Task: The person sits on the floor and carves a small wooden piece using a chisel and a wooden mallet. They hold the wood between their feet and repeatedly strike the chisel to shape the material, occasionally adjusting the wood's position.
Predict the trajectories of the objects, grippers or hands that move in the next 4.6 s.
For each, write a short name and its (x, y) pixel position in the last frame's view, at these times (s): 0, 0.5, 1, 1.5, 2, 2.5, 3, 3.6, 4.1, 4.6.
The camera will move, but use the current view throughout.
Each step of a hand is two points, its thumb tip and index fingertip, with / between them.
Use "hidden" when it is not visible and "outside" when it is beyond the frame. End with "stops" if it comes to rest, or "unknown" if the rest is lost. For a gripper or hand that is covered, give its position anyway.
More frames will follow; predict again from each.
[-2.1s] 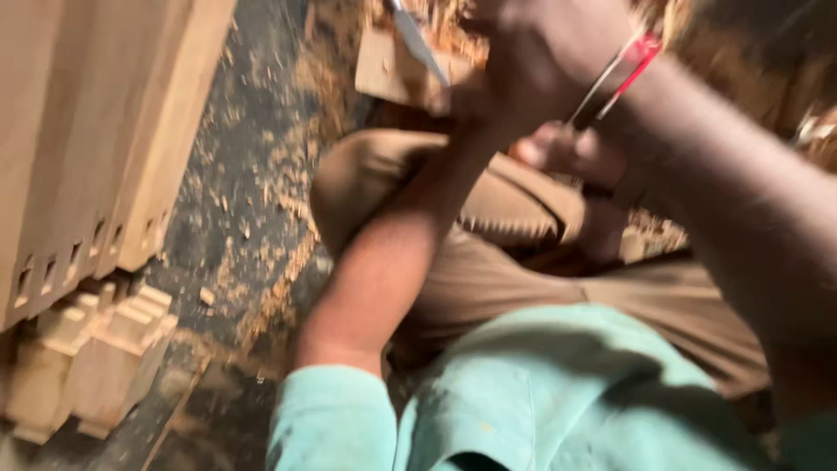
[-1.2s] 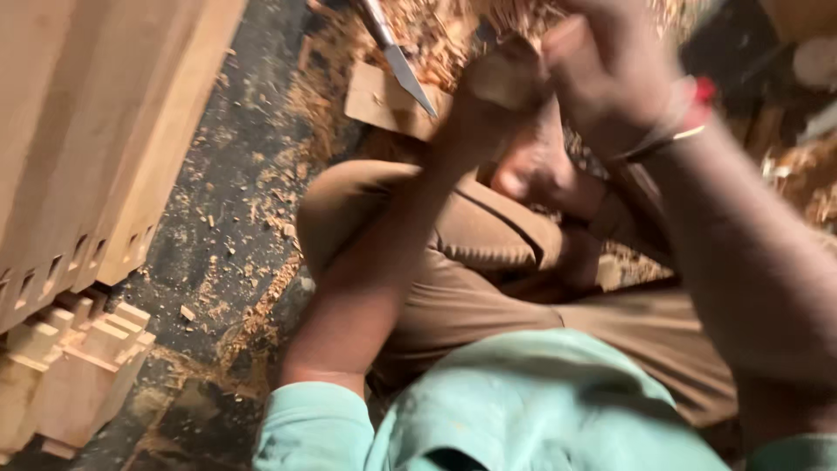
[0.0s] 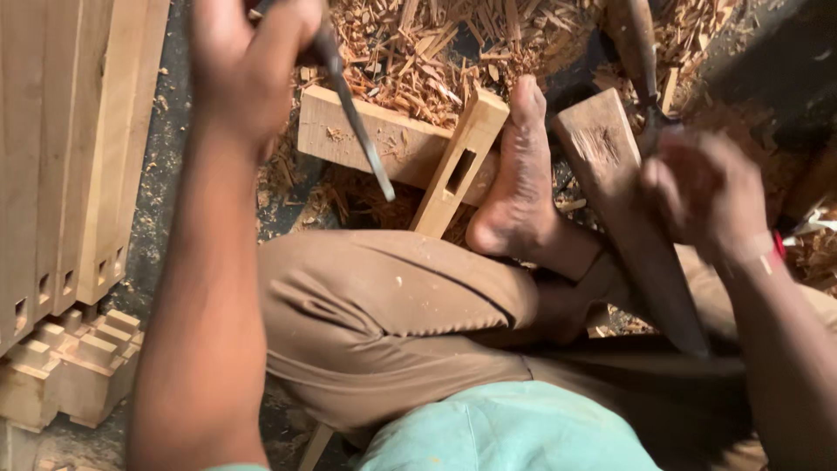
narrow chisel with light wooden handle: (330, 63) (385, 236) (466, 218) (579, 182) (559, 169) (544, 160) (538, 139) (491, 153) (425, 173) (414, 180)
tapered wooden mallet block: (630, 216) (630, 217) (640, 211) outside (656, 240) (700, 309) outside (577, 269) (620, 198) (725, 88)
left hand: (317, 15)/(305, 17) (477, 235)/(441, 198) (533, 248)/(489, 197) (607, 192)/(564, 155) (595, 176)/(583, 138) (562, 178)/(550, 146) (555, 158)/(544, 136) (522, 172)/(527, 130) (514, 207)/(477, 154) (506, 212)/(461, 186)
right hand: (642, 177)/(659, 145) (616, 269)/(659, 179) (636, 257)/(666, 176) (727, 340)/(780, 267) (707, 355)/(781, 278) (675, 385)/outside (663, 369)/(779, 361) (615, 343)/(665, 283) (605, 255)/(637, 185) (682, 249)/(735, 150)

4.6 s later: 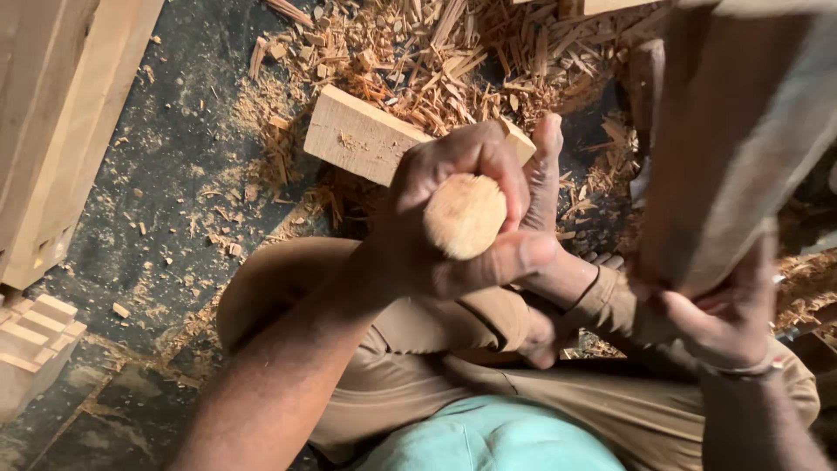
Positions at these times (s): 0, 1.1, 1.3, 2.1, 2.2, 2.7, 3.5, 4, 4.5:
narrow chisel with light wooden handle: (466, 215) (480, 163) (469, 106) (488, 107) (480, 104) (495, 110) (498, 149) (501, 177) (425, 265)
tapered wooden mallet block: (726, 157) (591, 218) (716, 343) (751, 360) (788, 358) (608, 284) (591, 257) (641, 229) (588, 238)
left hand: (543, 253)/(501, 221) (518, 183)/(511, 134) (518, 151)/(500, 133) (526, 146)/(522, 132) (522, 143)/(518, 125) (537, 157)/(534, 123) (513, 177)/(512, 121) (544, 207)/(532, 190) (484, 277)/(448, 244)
right hand: (663, 290)/(720, 210) (658, 344)/(678, 217) (661, 423)/(821, 381) (658, 398)/(788, 286) (638, 389)/(739, 275) (624, 404)/(724, 317) (624, 372)/(680, 309) (603, 294)/(679, 221) (613, 256)/(570, 245)

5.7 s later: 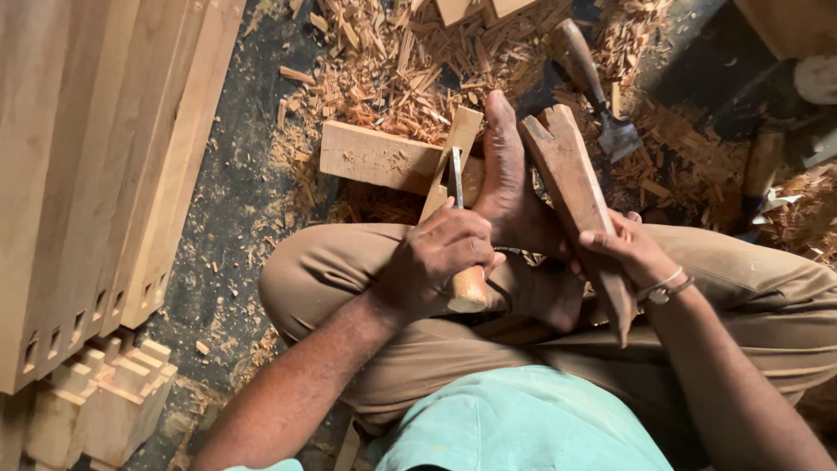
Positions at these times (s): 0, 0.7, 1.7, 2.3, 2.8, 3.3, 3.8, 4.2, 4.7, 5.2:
narrow chisel with light wooden handle: (462, 229) (457, 229) hidden hidden (399, 130) (514, 152) (482, 143) (453, 134) (417, 123) (420, 132)
tapered wooden mallet block: (578, 212) (618, 205) (510, 224) (514, 178) (746, 265) (642, 271) (556, 198) (537, 177) (698, 227) (618, 235)
left hand: (495, 266)/(485, 257) (487, 254)/(478, 246) (478, 141)/(462, 107) (501, 112)/(485, 99) (466, 143)/(447, 138) (528, 141)/(513, 140) (528, 110)/(518, 96) (525, 113)/(491, 96) (423, 104)/(424, 108) (432, 115)/(423, 121)
right hand: (588, 236)/(572, 224) (605, 307)/(628, 234) (582, 332)/(621, 267) (579, 281)/(603, 202) (679, 333)/(825, 267) (609, 330)/(709, 315) (601, 275)/(630, 220) (593, 262)/(622, 200) (653, 313)/(759, 232) (595, 313)/(678, 230)

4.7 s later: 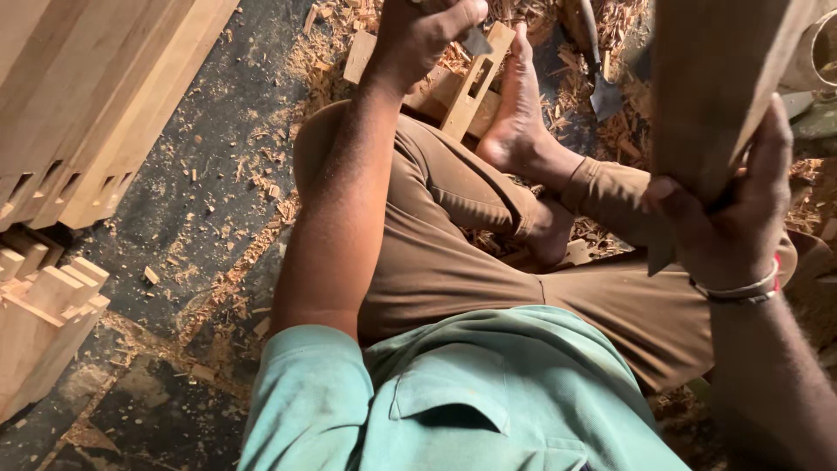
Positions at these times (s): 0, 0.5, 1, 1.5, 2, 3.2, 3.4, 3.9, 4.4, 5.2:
narrow chisel with light wooden handle: (464, 29) (465, 38) (465, 38) hidden hidden hidden hidden hidden outside (340, 32)
tapered wooden mallet block: (713, 105) (652, 101) (641, 104) (524, 74) (483, 45) (511, 64) (538, 55) (561, 97) (587, 132) (585, 127)
left hand: (476, 8)/(474, 15) (480, 22)/(472, 25) (494, 31)/(492, 22) (511, 58)/(503, 36) (505, 79)/(497, 60) (504, 81)/(497, 56) (507, 89)/(504, 55) (511, 94)/(518, 36) (397, 24)/outside (468, 108)/(447, 90)
right hand: (668, 189)/(758, 107) (623, 185)/(706, 92) (620, 187)/(713, 77) (587, 166)/(640, 45) (565, 164)/(600, 36) (596, 159)/(615, 61) (611, 164)/(632, 64) (606, 194)/(639, 107) (579, 181)/(576, 150) (576, 175)/(561, 157)

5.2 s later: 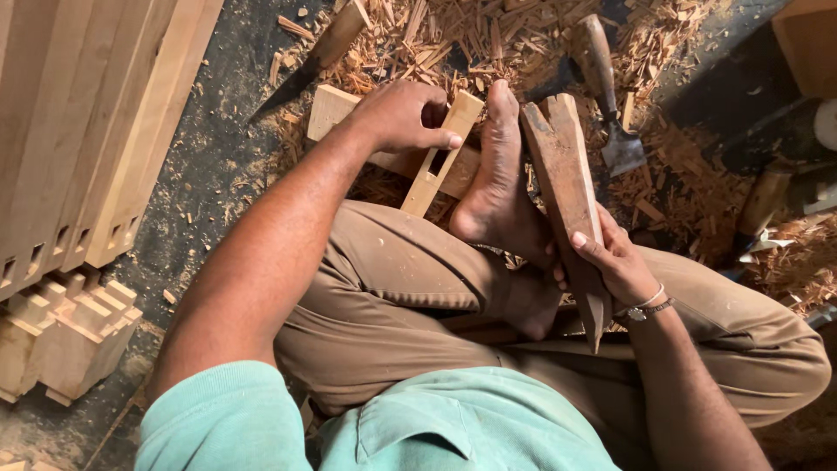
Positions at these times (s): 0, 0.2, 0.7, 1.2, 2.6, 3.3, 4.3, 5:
wide chisel with dark wooden handle: (607, 99) (607, 99) (606, 81) (658, 181) (570, 187) (549, 177) (628, 90) (643, 61)
narrow wooden rail with mortise slot: (437, 164) (437, 164) (437, 164) (437, 164) (437, 164) (437, 164) (445, 134) (445, 129)
left hand: (458, 147)/(440, 118) (445, 121)/(436, 118) (445, 83)/(422, 82) (716, 195)/(699, 134) (646, 174)/(634, 181) (623, 191)/(614, 178) (449, 153)/(417, 124) (462, 28)/(437, 8)
right hand: (575, 236)/(569, 202) (575, 239)/(568, 207) (618, 99)/(619, 99) (630, 177)/(644, 169) outside/(827, 199) (638, 269)/(635, 156) (610, 114)/(608, 100) (629, 105)/(673, 91)

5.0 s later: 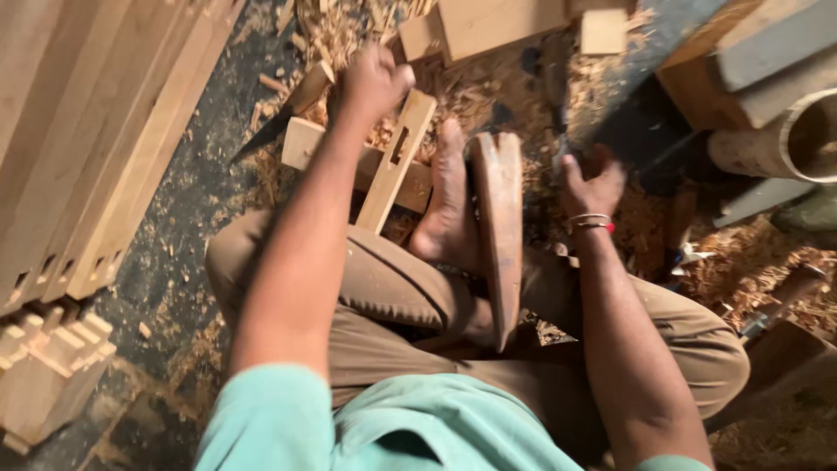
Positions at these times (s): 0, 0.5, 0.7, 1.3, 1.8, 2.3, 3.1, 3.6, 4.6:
tapered wooden mallet block: (500, 233) (500, 233) (500, 233) (500, 233) (500, 233) (500, 233) (499, 225) (497, 215) (506, 216)
short wooden board with tenons: (500, 21) (500, 21) (503, 18) (411, 64) (511, 239) (323, 130) (378, 115) (380, 108) (390, 78)
left hand: (414, 83)/(394, 69) (447, 27)/(412, 12) (445, 31)/(422, 25) (383, 38)/outside (445, 289)/(445, 242) (371, 121)/(360, 110) (410, 126)/(383, 116) (412, 122)/(387, 110) (424, 104)/(385, 95)
right hand: (561, 142)/(597, 131) (577, 157)/(601, 146) (585, 156)/(606, 147) (554, 151)/(597, 111) (534, 173)/(513, 146) (523, 208)/(537, 170) (481, 260)/(524, 192) (475, 250)/(518, 181) (499, 254)/(532, 199)

